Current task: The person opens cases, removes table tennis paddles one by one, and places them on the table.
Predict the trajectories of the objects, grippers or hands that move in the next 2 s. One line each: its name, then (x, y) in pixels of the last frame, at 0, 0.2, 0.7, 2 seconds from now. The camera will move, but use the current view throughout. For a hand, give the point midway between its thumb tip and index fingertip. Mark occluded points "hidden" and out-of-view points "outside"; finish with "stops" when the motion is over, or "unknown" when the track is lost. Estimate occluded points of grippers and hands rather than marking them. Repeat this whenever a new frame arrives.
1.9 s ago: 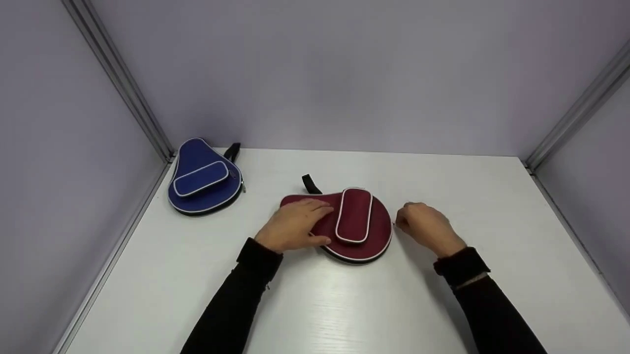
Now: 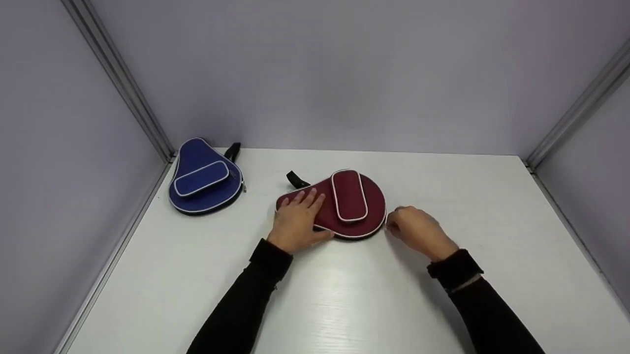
maroon zippered paddle case: hidden (335, 204) (334, 204) (348, 209)

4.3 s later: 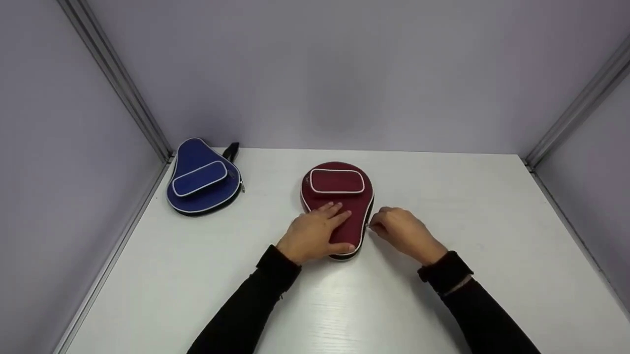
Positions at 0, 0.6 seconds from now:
right hand: (373, 227) (364, 236)

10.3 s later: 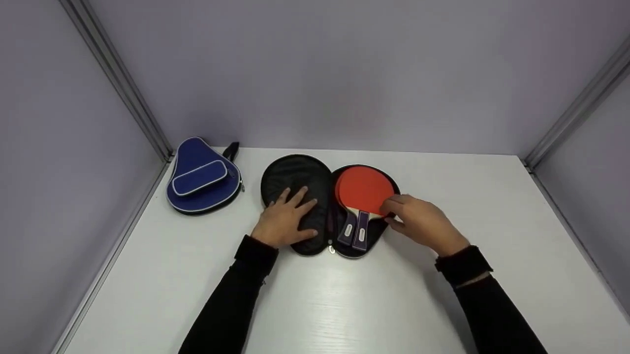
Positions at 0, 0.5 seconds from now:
right hand: (386, 217) (366, 233)

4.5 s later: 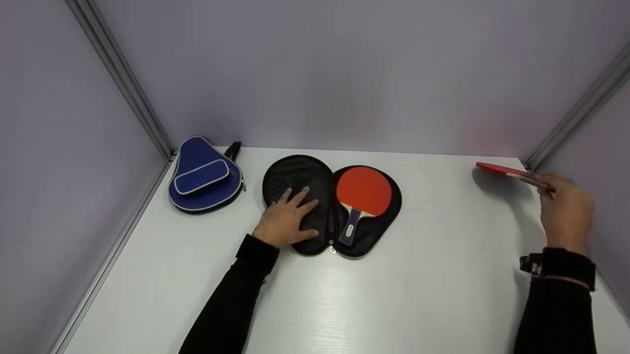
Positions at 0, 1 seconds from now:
right hand: (536, 182) (525, 191)

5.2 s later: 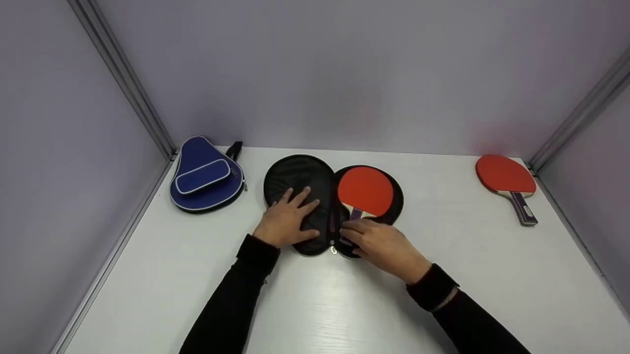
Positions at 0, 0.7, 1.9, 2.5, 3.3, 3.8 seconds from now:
red table tennis paddle: (363, 198) (366, 200) (366, 190) (367, 185) (378, 175) (384, 171)
right hand: (349, 240) (352, 244) (359, 229) (359, 223) (389, 191) (414, 175)

